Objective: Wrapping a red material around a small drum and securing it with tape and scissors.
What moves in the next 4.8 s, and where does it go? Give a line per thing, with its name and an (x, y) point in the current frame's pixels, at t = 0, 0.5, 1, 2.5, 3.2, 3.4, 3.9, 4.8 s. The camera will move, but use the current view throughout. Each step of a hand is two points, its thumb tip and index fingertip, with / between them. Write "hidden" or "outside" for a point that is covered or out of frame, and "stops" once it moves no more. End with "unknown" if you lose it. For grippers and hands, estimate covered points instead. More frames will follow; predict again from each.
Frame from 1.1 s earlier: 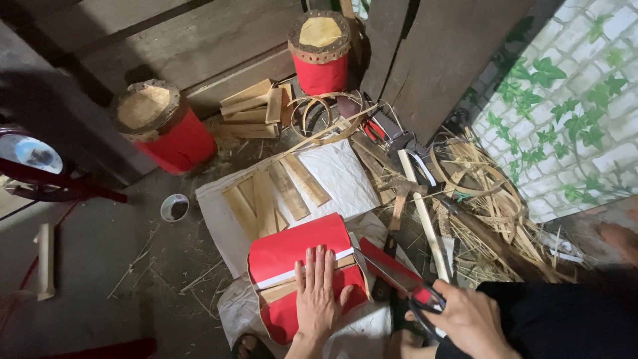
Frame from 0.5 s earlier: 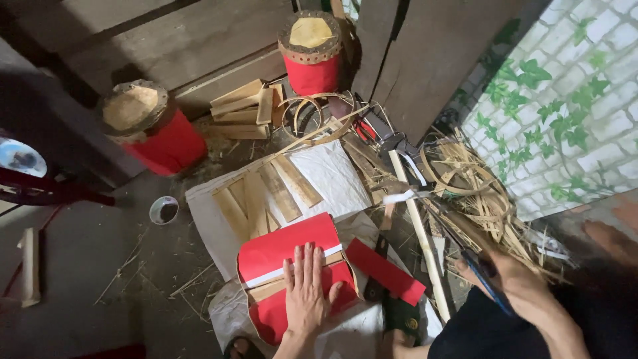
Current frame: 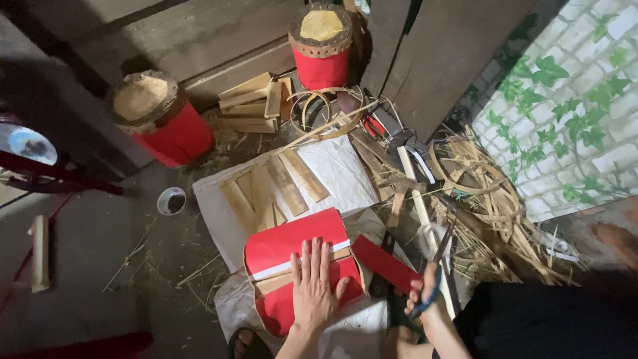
black-handled scissors: (435, 274) (417, 269) (399, 264) stops
roll of white tape: (433, 240) (441, 203) stops
left hand: (350, 278)/(323, 243) (348, 281)/(327, 245) (348, 281)/(331, 245) (348, 283)/(335, 245) (347, 283)/(326, 245) (347, 284)/(326, 245) (346, 282)/(324, 243) (331, 287)/(294, 248)
right hand: (447, 264)/(412, 285) (398, 247)/(408, 236) (347, 250)/(352, 246) (349, 247)/(352, 243) (344, 247)/(355, 241) stops

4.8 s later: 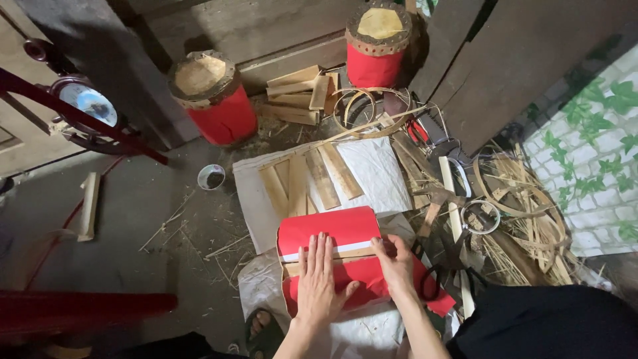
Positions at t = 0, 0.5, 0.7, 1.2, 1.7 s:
left hand: (358, 282)/(327, 237) (283, 247)/(281, 240) (288, 253)/(290, 245) (285, 252)/(285, 242) (279, 248)/(263, 237)
right hand: (374, 242)/(383, 239) (377, 237)/(378, 241) (366, 244)/(381, 238) (379, 239)/(380, 238) (397, 236)/(390, 236)

